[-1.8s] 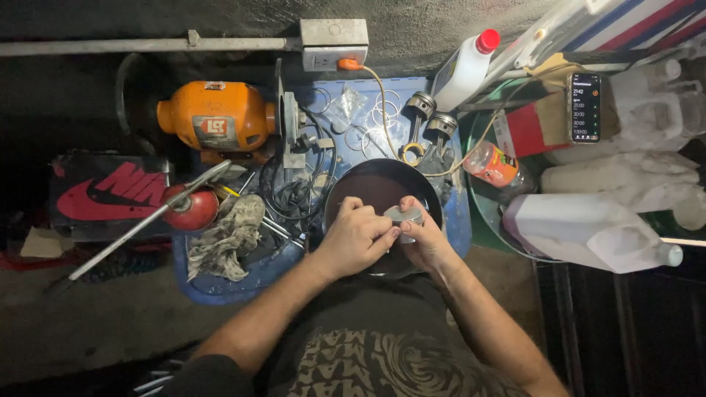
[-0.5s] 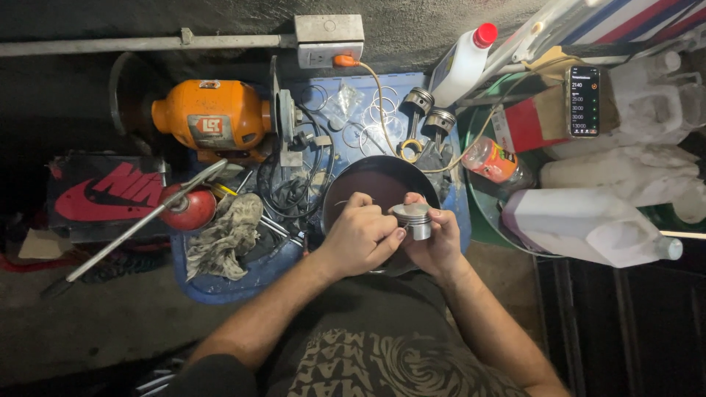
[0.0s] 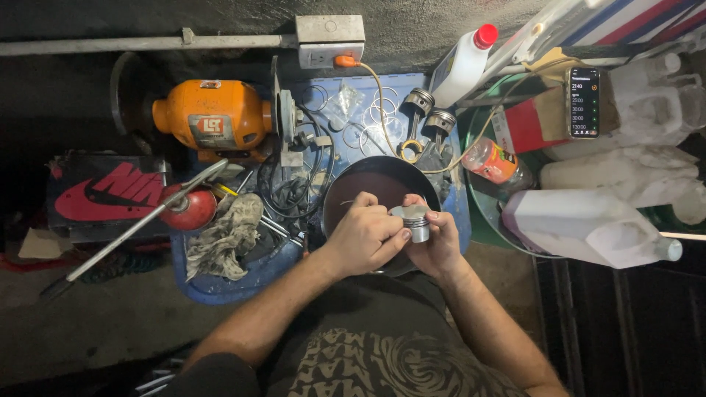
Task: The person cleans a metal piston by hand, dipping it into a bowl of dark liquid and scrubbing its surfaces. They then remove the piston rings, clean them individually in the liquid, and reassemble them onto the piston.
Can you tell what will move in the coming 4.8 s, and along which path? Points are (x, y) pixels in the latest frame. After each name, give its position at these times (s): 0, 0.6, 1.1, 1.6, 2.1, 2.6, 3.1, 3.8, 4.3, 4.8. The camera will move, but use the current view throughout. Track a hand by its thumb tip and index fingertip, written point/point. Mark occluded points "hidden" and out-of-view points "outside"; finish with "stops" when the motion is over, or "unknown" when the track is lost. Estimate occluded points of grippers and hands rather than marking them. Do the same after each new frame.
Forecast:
silver piston with connecting rod: (411, 222) (405, 217) (410, 221) (408, 216) (412, 214) (416, 216) (424, 217) (429, 214) (419, 231) (416, 221)
thin metal piston ring: (350, 204) (347, 203) (365, 200) (339, 204) (336, 204) (332, 195) (336, 193) (347, 206) (347, 195) (351, 197)
left hand: (407, 231)/(388, 245) (403, 229)/(384, 242) (406, 236)/(382, 247) (401, 230)/(383, 247) (399, 223)/(381, 234) (387, 225)/(374, 232) (372, 212)/(365, 218) (378, 225)/(375, 227) (388, 217)/(388, 218) (410, 237)/(403, 205)
right hand: (431, 213)/(407, 201) (421, 212)/(398, 202) (412, 229)/(395, 208) (406, 221)/(407, 207) (400, 217)/(413, 206) (411, 221)/(414, 198) (426, 211)/(429, 197) (435, 206)/(437, 194) (426, 237)/(397, 204) (433, 210)/(405, 192)

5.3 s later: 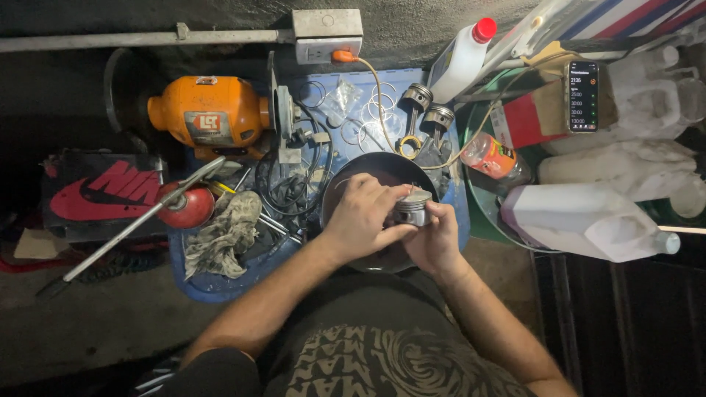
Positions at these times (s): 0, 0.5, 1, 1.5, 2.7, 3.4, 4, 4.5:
silver piston with connecting rod: (411, 208) (415, 205) (415, 205) (416, 207) (410, 213) (410, 212) (412, 212) (403, 221)
left hand: (412, 230)/(409, 191) (400, 208)/(400, 217) (403, 209)/(405, 212) (412, 213)/(399, 223) (410, 224)/(386, 237) (405, 223)/(381, 240) (405, 223)/(382, 239) (397, 230)/(375, 242)
right hand: (434, 202)/(398, 185) (432, 204)/(408, 182) (431, 208)/(408, 182) (426, 210)/(404, 187) (410, 217)/(402, 202) (405, 218)/(407, 203) (403, 219)/(410, 201) (404, 222)/(389, 199)

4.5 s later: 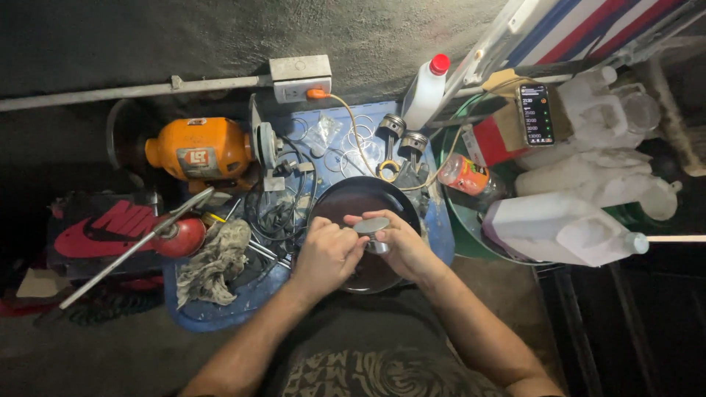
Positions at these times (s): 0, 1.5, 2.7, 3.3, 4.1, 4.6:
silver piston with connecting rod: (373, 233) (368, 218) (362, 215) (368, 208) (374, 214) (382, 213)
left hand: (367, 241)/(348, 254) (355, 235)/(341, 253) (356, 236)/(343, 219) (352, 221)/(353, 225) (366, 227)/(357, 240) (372, 224)/(360, 242)
right hand: (372, 232)/(360, 214) (351, 226)/(365, 209) (349, 234)/(348, 202) (355, 224)/(363, 195) (375, 219)/(368, 201) (374, 221)/(380, 206)

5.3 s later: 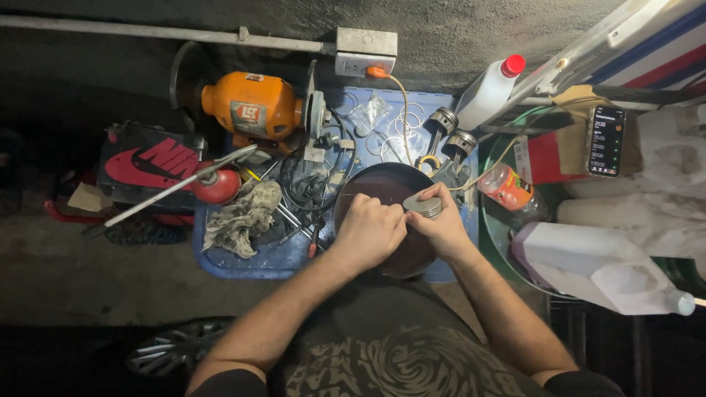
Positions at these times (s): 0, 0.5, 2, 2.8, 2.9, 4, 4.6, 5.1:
silver piston with connecting rod: (422, 207) (439, 212) (399, 207) (399, 216) (396, 214) (402, 214) (397, 212) (395, 220)
thin metal piston ring: (350, 198) (365, 185) hidden hidden hidden (354, 230) (345, 232) (341, 232)
left hand: (406, 216)/(391, 230) (407, 220)/(390, 227) (396, 211)/(387, 205) (393, 223)/(394, 210) (391, 221)/(387, 210) (391, 236)/(379, 228) (386, 233)/(389, 226) (381, 249)/(377, 236)
right hand: (406, 214)/(425, 200) (427, 219)/(435, 201) (413, 196)/(401, 209) (402, 208)/(408, 209) (393, 212)/(405, 207) (401, 212)/(404, 219) (395, 216)/(407, 201) (398, 227)/(412, 216)

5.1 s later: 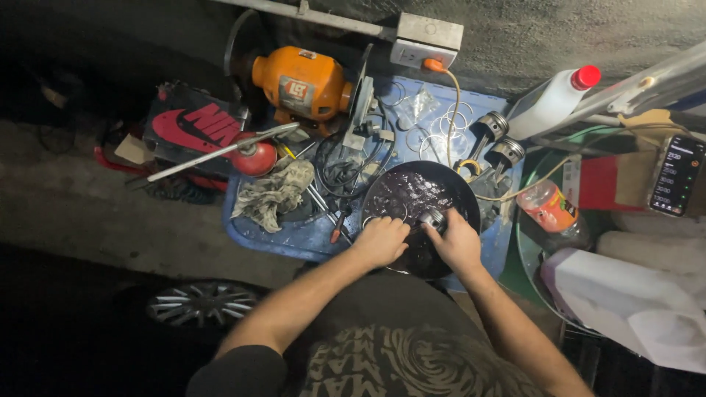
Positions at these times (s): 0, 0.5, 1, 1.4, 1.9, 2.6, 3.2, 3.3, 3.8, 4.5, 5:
silver piston with connecting rod: (430, 222) (424, 223) (438, 229) (438, 229) (438, 229) (438, 229) (438, 229) (438, 229) (438, 229) (399, 242) (394, 243)
round black bowl: (420, 218) (420, 218) (420, 218) (417, 221) (421, 244) (421, 248) (409, 225) (409, 224) (421, 221) stops
dark gray cloth: (490, 195) (490, 195) (490, 195) (490, 195) (490, 195) (490, 195) (518, 241) (493, 234) (495, 233) stops
left hand: (405, 247)/(403, 232) (396, 243)/(393, 230) (381, 200)/(383, 168) (383, 172)/(379, 165) (381, 212)/(382, 204) (374, 211)/(378, 202) (365, 194)/(361, 187) (363, 195)/(361, 187) (348, 198)/(347, 192) (282, 194)/(274, 188) (317, 221)/(313, 210)
right hand: (427, 228)/(443, 219) (415, 218)/(435, 208) (425, 198)/(437, 182) (418, 181)/(419, 160) (441, 194)/(432, 189) (479, 209)/(499, 223) (517, 239)/(523, 245) (505, 234)/(515, 237) (455, 213)/(467, 197) (402, 232)/(410, 218) (397, 232)/(405, 217)

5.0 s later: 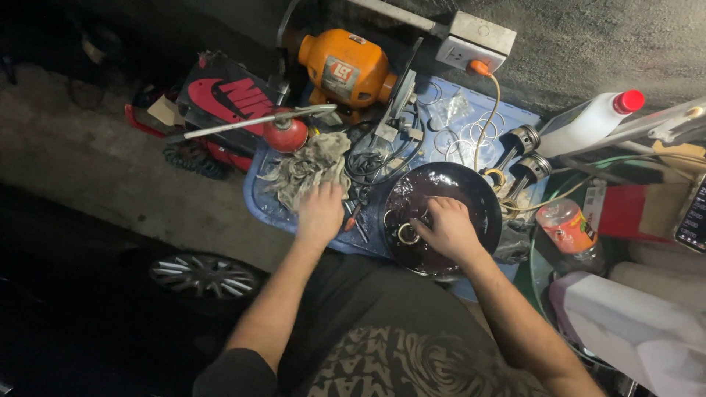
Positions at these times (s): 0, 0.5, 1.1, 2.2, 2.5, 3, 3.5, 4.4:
silver piston with connecting rod: (425, 224) (448, 225) (462, 223) (473, 212) (468, 216) (485, 208) (504, 199) (497, 203)
thin metal piston ring: (393, 219) (393, 219) hidden hidden hidden (403, 205) stops
left hand: (338, 202)/(336, 190) (332, 206)/(332, 201) (417, 214)/(417, 203) (427, 197)/(444, 185) (427, 197)/(427, 189) (441, 234)/(429, 208) (443, 232)/(423, 207) (439, 228)/(422, 208)
right hand: (416, 225)/(426, 211) (442, 236)/(458, 208) (446, 231)/(465, 210) (451, 232)/(465, 212) (451, 234)/(467, 221) (460, 229)/(474, 220) (475, 219)/(489, 203) (473, 204)/(473, 197)

